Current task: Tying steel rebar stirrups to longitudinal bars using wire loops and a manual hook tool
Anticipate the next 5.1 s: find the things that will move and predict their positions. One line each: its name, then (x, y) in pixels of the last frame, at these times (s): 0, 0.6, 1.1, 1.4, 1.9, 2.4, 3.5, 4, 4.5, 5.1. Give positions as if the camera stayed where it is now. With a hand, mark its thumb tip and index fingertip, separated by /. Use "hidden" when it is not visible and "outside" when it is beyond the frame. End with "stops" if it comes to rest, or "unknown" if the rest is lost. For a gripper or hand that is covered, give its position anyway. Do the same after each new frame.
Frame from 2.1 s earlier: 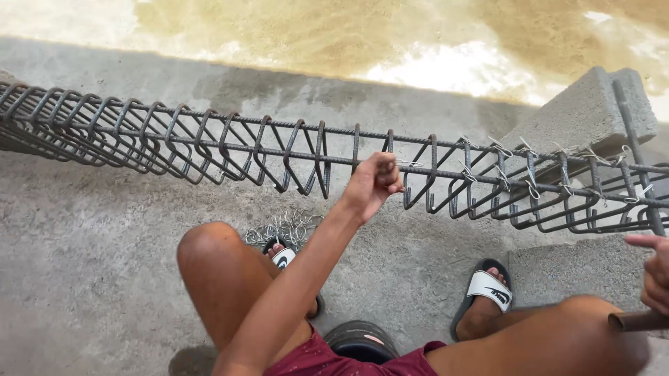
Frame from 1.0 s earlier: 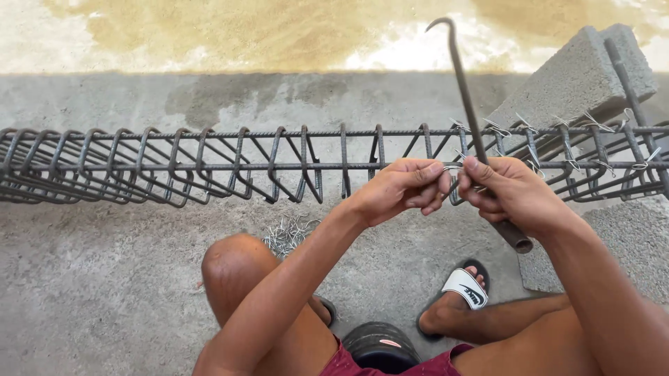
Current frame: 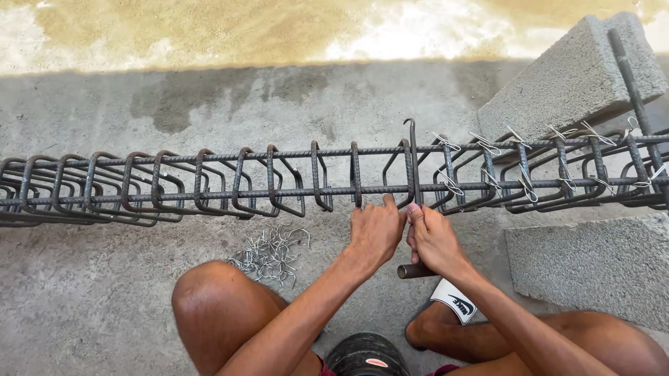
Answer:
T-handled metal hook tool: (417, 195) (418, 191) (427, 187) (429, 185) (432, 180) (419, 204) (464, 180) (438, 181) (439, 196) (454, 176)
silver tie wire loop: hidden hidden (417, 211) (419, 210) (419, 211) (425, 231) (447, 215) (429, 204) (430, 217) (430, 205)
left hand: (407, 212)/(388, 207) (406, 210)/(392, 207) (411, 205)/(396, 208) (411, 205)/(397, 207) (404, 215)/(395, 220) (418, 230)/(427, 258) (436, 212)/(460, 232) (423, 201)/(432, 228) (418, 219)/(423, 248) (418, 191)/(415, 230)
right hand: (414, 205)/(410, 228) (417, 200)/(412, 224) (427, 195)/(422, 219) (429, 190)/(425, 214) (430, 189)/(425, 215) (434, 220)/(434, 250) (464, 199)/(476, 240) (441, 195)/(471, 225) (437, 211)/(476, 232) (447, 190)/(484, 224)

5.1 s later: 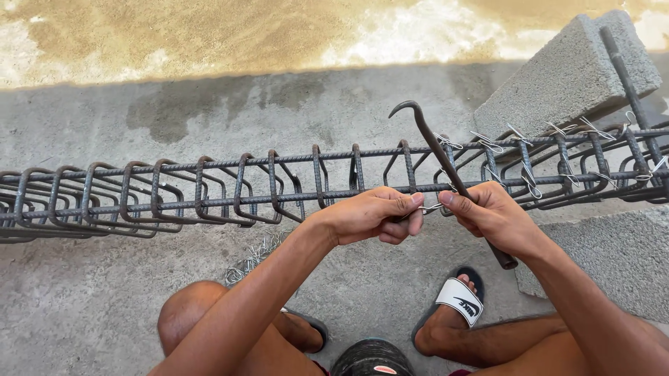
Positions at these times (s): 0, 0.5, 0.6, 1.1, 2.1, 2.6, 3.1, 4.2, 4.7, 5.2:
T-handled metal hook tool: (453, 178) (453, 178) (453, 180) (438, 193) (418, 227) (461, 167) (434, 176) (452, 168) (431, 169) (439, 162)
silver tie wire loop: (430, 207) (432, 205) (432, 206) (426, 215) (423, 241) (416, 176) (412, 183) (426, 190) (413, 186) (405, 182)
left hand: (417, 194)/(415, 233) (422, 189)/(421, 234) (425, 192)/(421, 232) (414, 214)/(405, 239) (414, 250)/(396, 272) (397, 177)/(414, 182) (409, 166)/(424, 177) (417, 170)/(420, 207) (409, 166)/(400, 206) (408, 165)/(379, 193)
right hand: (446, 192)/(485, 225) (441, 190)/(481, 227) (439, 193)/(479, 229) (434, 204)/(465, 232) (422, 223)/(464, 249) (445, 173)/(456, 209) (430, 183)/(432, 209) (422, 201)/(452, 215) (404, 196)/(443, 214) (419, 169)/(452, 217)

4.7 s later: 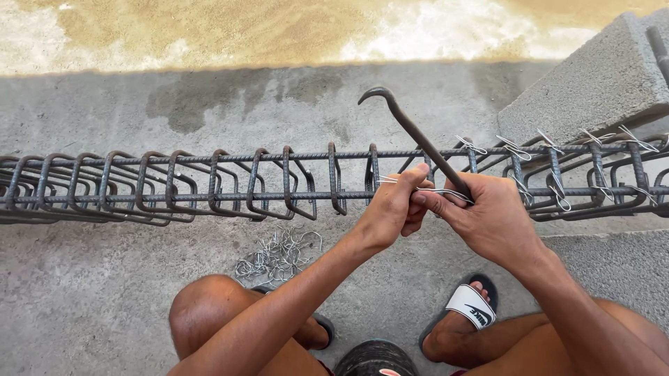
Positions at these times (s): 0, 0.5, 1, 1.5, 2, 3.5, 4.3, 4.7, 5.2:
T-handled metal hook tool: (446, 170) (455, 164) (469, 158) (446, 158) (456, 159) (449, 184) (467, 171) (519, 136) (485, 155)
silver tie wire loop: (426, 188) (419, 184) (414, 186) (416, 180) (408, 178) (403, 194) (410, 166) (435, 155) (465, 178)
left hand: (423, 167)/(412, 208) (423, 166)/(391, 194) (412, 173)/(382, 195) (404, 160)/(374, 178) (405, 165)/(377, 185) (403, 183)/(368, 193) (385, 145)/(360, 175) (445, 191)/(429, 194) (450, 193)/(438, 200)
right hand: (417, 197)/(456, 218) (434, 170)/(466, 222) (434, 166)/(446, 220) (437, 166)/(441, 210) (435, 181)/(431, 219) (427, 201)/(420, 223) (451, 178)/(439, 182) (491, 148)/(481, 152) (464, 181)/(462, 188)

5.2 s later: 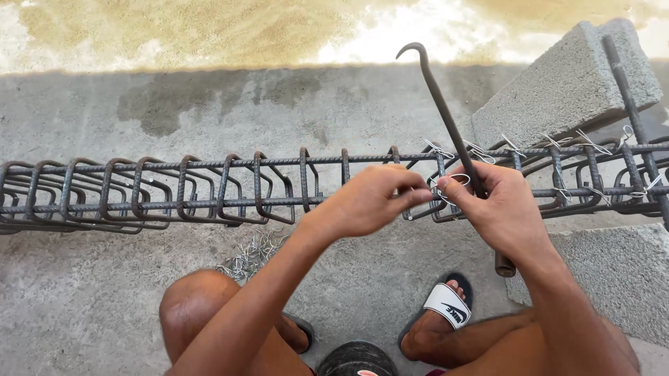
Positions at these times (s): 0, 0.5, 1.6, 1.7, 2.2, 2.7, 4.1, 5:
T-handled metal hook tool: (464, 159) (445, 172) (432, 162) (432, 160) (419, 161) (410, 157) (403, 147) (450, 134)
silver tie wire loop: (444, 182) (405, 164) (417, 176) (415, 174) (392, 152) (391, 151) (406, 161) (425, 153)
left hand: (429, 197)/(419, 203) (401, 149)/(414, 161) (377, 126)/(371, 139) (378, 123)/(369, 137) (382, 149)/(380, 162) (379, 146)/(384, 152) (410, 161)/(396, 140) (423, 153)/(380, 148)
right hand: (443, 185)/(442, 192) (432, 204)/(425, 195) (434, 193)/(437, 198) (434, 190)/(435, 194) (418, 187)/(421, 187) (414, 177)/(417, 181) (418, 162)/(416, 165) (449, 147)/(445, 146)

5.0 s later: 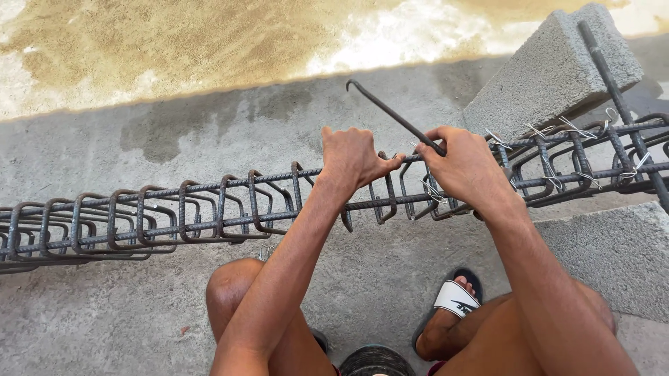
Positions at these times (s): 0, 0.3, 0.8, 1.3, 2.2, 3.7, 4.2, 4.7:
T-handled metal hook tool: (423, 138) (440, 143) (488, 182) (422, 251) (398, 244) (399, 244) (433, 243) (436, 240)
left hand: (401, 158)/(361, 156) (397, 156)/(365, 159) (392, 142)/(373, 162) (387, 146)/(369, 158) (391, 142)/(363, 159) (398, 144)/(374, 152) (394, 140)/(367, 162) (389, 138)/(363, 161)
right hand: (422, 150)/(420, 149) (444, 160)/(443, 158) (485, 195)/(485, 231) (432, 277)/(426, 300) (396, 261)/(385, 275) (393, 278)/(393, 265) (425, 332)/(452, 249) (477, 305)/(470, 274)

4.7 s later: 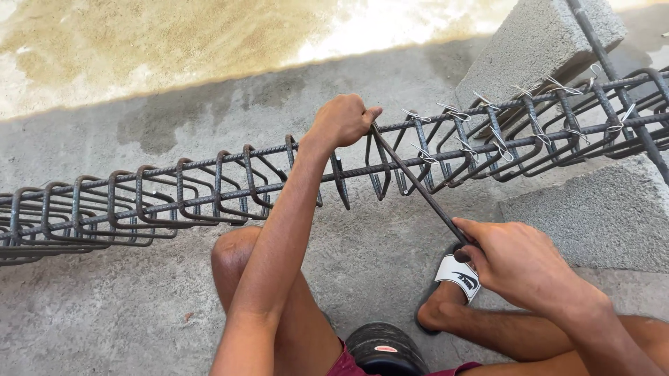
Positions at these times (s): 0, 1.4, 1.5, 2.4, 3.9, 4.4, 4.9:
T-handled metal hook tool: (429, 198) (415, 198) (415, 199) (417, 203) (452, 193) (442, 189) (445, 183)
left hand: (380, 109)/(355, 132) (386, 110)/(366, 127) (386, 110)/(369, 124) (386, 105)/(381, 126) (371, 119)/(387, 117) (369, 121)/(382, 122) (379, 109)/(378, 123)
right hand: (469, 255)/(462, 229) (423, 263)/(445, 222) (419, 268)/(444, 222) (421, 280)/(447, 234) (532, 222)/(481, 223) (522, 227)/(471, 226) (526, 216)/(477, 220)

